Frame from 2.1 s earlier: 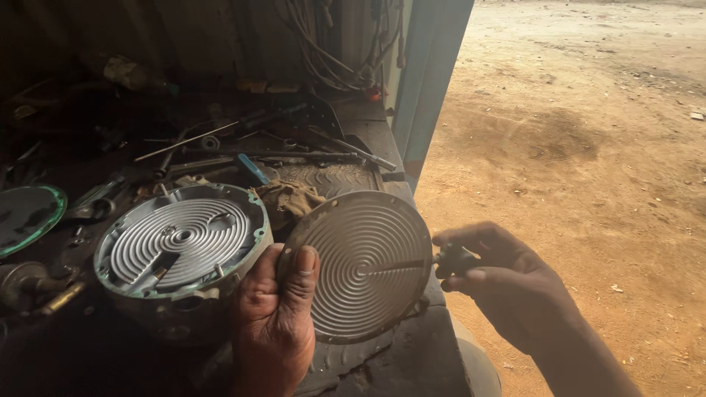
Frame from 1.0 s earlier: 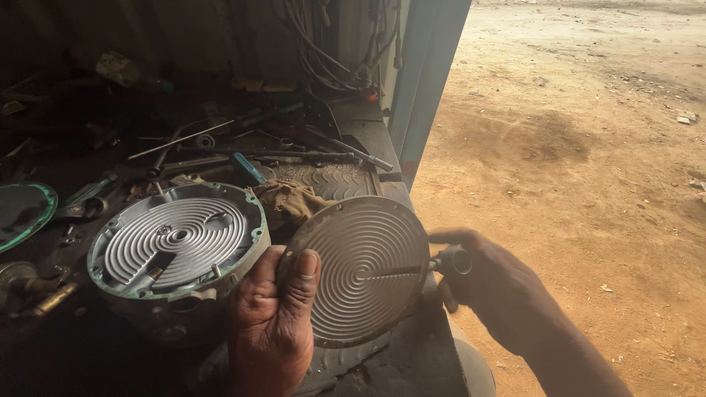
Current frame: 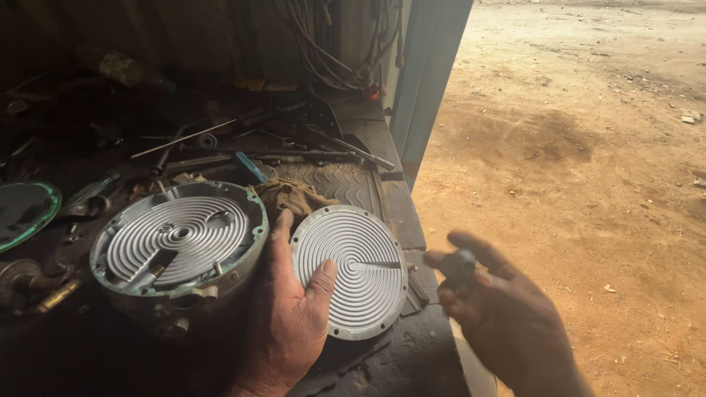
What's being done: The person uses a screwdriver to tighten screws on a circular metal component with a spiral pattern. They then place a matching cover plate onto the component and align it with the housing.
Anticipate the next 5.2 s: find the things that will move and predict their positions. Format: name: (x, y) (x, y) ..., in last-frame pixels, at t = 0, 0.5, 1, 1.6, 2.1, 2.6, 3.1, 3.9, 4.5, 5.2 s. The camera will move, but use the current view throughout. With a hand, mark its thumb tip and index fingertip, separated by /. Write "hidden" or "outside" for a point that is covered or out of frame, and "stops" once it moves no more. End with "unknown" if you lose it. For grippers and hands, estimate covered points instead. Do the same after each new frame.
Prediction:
small dark pipe elbow fitting: (458, 268) (401, 293) (377, 282) (363, 273) (366, 282) (357, 298) (420, 249) (420, 251) (348, 267) (351, 265)
left hand: (332, 254)/(286, 212) (372, 304)/(370, 260) (351, 290)/(366, 273) (339, 280)/(331, 248) (315, 287)/(317, 251) (305, 285)/(322, 247) (356, 291)/(338, 252) (373, 300)/(354, 249) (348, 275)/(347, 243) (350, 281)/(343, 245)
right hand: (487, 267)/(455, 242) (433, 275)/(394, 272) (382, 305)/(382, 263) (368, 298)/(367, 258) (367, 305)/(367, 266) (364, 317)/(361, 269) (406, 263)/(439, 238) (440, 253)/(408, 233) (383, 260)/(363, 256) (384, 277)/(379, 268)

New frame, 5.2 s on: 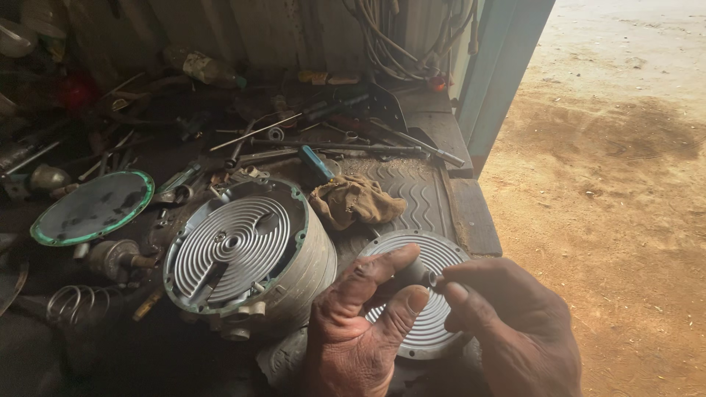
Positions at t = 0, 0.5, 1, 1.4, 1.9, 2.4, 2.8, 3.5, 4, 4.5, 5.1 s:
round metal cover plate with spiral grooves: (415, 291) (415, 291) (415, 291) (415, 291) (415, 296) (418, 258) (421, 276) (429, 284) (442, 301) (443, 281) (466, 253)
small dark pipe elbow fitting: (421, 276) (437, 287) (374, 254) (371, 288) hidden hidden hidden hidden hidden hidden hidden
left hand: (425, 296)/(416, 254) (436, 304)/(438, 268) (398, 272)/(378, 229) (367, 272)/(380, 241) (469, 362)/(432, 286) (382, 289)/(376, 258) (383, 284)/(385, 259) (391, 286)/(382, 260) (406, 303)/(398, 279) (421, 302)/(394, 260) (432, 292)/(392, 240)
right hand: (456, 291)/(449, 280) (460, 292)/(464, 282) (519, 264)/(516, 247) (506, 260)/(500, 242) (486, 268)/(480, 262) (501, 237)/(483, 200) (462, 229)/(445, 214) (479, 217)/(446, 212) (444, 211)/(463, 244) (505, 196)/(482, 203) (547, 273)/(536, 236)

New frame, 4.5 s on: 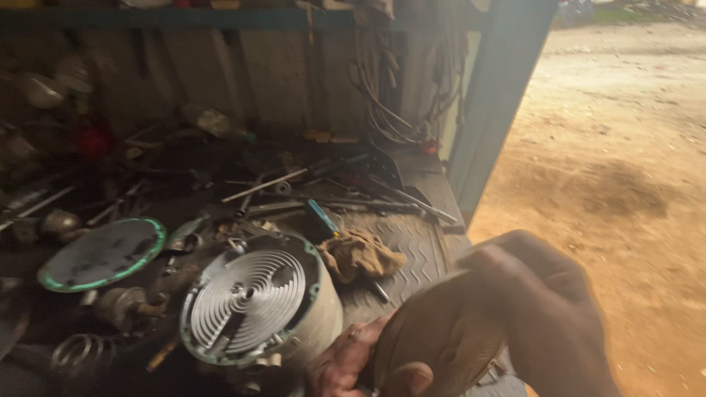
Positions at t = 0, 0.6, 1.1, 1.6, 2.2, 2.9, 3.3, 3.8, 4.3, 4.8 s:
round metal cover plate with spiral grooves: (443, 336) (463, 308) (455, 302) (466, 295) (456, 298) (437, 289) (421, 277) (411, 267) (405, 263) (430, 273)
left hand: (422, 357)/(395, 314) (432, 347)/(392, 293) (424, 266)/(399, 257) (495, 361)/(420, 262) (515, 387)/(478, 244) (508, 315)/(450, 227) (471, 273)/(435, 209) (471, 271)/(430, 204) (461, 264)/(423, 206) (465, 273)/(430, 202)
right hand: (496, 258)/(476, 263) (538, 329)/(526, 293) (532, 336)/(524, 279) (544, 297)/(519, 285) (537, 312)/(515, 299) (510, 280)/(495, 265) (522, 243)/(504, 236) (404, 179)/(394, 172) (421, 181)/(410, 171) (505, 261)/(488, 246)

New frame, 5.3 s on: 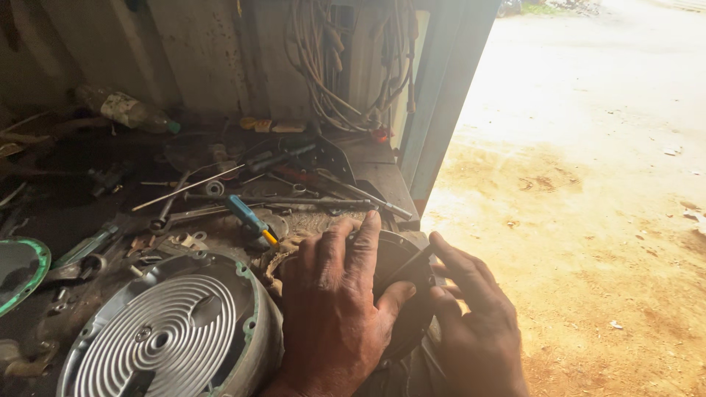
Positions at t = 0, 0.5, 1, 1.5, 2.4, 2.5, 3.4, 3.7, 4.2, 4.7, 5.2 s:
round metal cover plate with spiral grooves: (366, 289) (368, 291) (382, 286) (370, 305) (364, 307) (356, 314) (380, 308) (368, 308) (377, 309) (378, 245) (187, 176)
left hand: (408, 294)/(371, 215) (405, 290)/(374, 214) (394, 257)/(363, 201) outside/(344, 382) outside outside outside outside outside outside (30, 156)/(95, 167)
right hand: (436, 293)/(440, 238) (438, 302)/(429, 250) (429, 307)/(450, 247) (421, 324)/(413, 294) (410, 338)/(402, 322) (399, 338)/(393, 328) (392, 330)/(424, 267) (400, 321)/(405, 295) (397, 311)/(430, 267) (389, 217)/(383, 191) (282, 133)/(276, 127)

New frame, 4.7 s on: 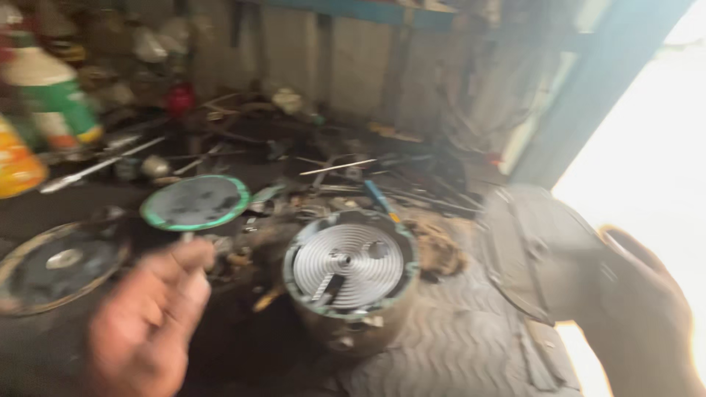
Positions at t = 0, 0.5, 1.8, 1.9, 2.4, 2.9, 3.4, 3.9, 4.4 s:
round metal cover plate with spiral grooves: (541, 254) (419, 158) (386, 240) (385, 240) (384, 245) (384, 258) (387, 264) stops
left hand: (199, 279)/(206, 246) (353, 123)/(368, 138) (353, 179)/(361, 170) (353, 180)/(361, 170) (354, 184)/(363, 177) (357, 194)/(365, 194) (352, 199)/(363, 203) (351, 213)/(365, 208) (354, 216)/(364, 211)
right hand: (565, 230)/(555, 210) (494, 143)/(487, 138) (448, 212)/(439, 186) (442, 210)/(428, 189) (441, 220)/(430, 192) (437, 230)/(427, 208) (423, 236)/(421, 217) (430, 237)/(426, 207) (403, 242)/(409, 191)

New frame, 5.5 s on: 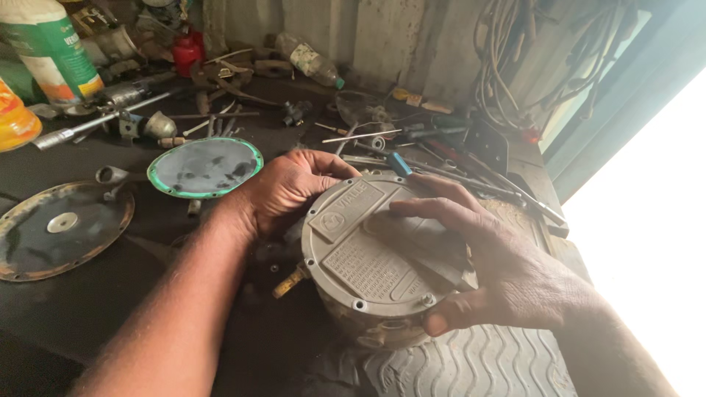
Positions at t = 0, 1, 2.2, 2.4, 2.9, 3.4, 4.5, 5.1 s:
round metal cover plate with spiral grooves: (388, 243) (400, 216) (390, 242) (388, 245) (385, 243) (390, 243) (390, 244) (386, 248)
right hand: (427, 334)/(396, 206) (432, 292)/(431, 201) (414, 317)/(409, 222) (415, 314)/(417, 230) (498, 270)/(448, 200) (487, 293)/(446, 248) (483, 198)/(470, 177) (500, 204)/(486, 189)

